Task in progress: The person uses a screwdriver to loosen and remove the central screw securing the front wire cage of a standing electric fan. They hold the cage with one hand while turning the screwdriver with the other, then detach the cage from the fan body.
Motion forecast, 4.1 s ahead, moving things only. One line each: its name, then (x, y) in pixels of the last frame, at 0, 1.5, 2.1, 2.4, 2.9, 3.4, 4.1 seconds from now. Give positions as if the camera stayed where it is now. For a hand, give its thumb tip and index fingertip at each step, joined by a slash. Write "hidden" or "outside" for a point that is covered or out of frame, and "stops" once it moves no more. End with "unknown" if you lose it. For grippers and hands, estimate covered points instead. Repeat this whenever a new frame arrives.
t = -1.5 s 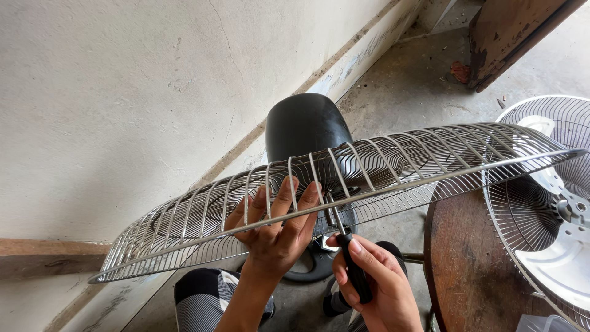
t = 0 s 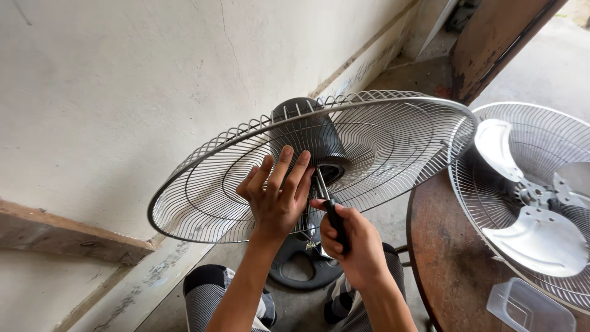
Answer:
right hand: (341, 207)/(313, 206) (332, 210)/(316, 204) (329, 208)/(316, 200) (329, 205)/(317, 197) (332, 202)/(320, 196) (330, 203)/(321, 194) (327, 206)/(323, 192)

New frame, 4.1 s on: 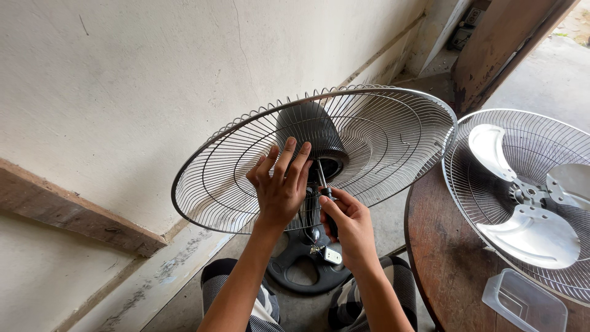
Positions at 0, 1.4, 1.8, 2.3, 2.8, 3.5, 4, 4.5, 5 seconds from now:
right hand: (324, 199)/(320, 190) (329, 196)/(319, 194) (329, 196)/(322, 193) (326, 198)/(323, 191) (324, 197)/(326, 190) (323, 199)/(328, 191) (323, 199)/(329, 191) (324, 199)/(330, 191) (338, 188)/(318, 195)

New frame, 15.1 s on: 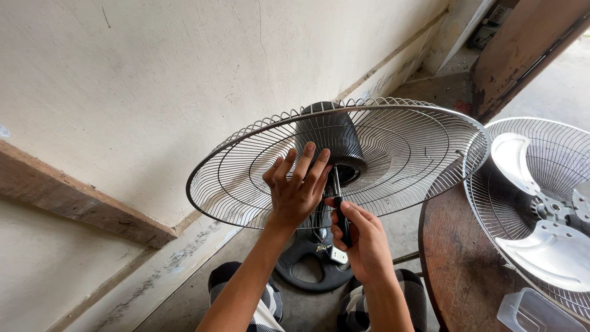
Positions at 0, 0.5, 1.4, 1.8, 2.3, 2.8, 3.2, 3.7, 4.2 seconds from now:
right hand: (347, 203)/(328, 202) (347, 204)/(330, 202) (345, 205)/(331, 201) (344, 205)/(332, 202) (342, 206)/(334, 202) (340, 206)/(337, 203) stops

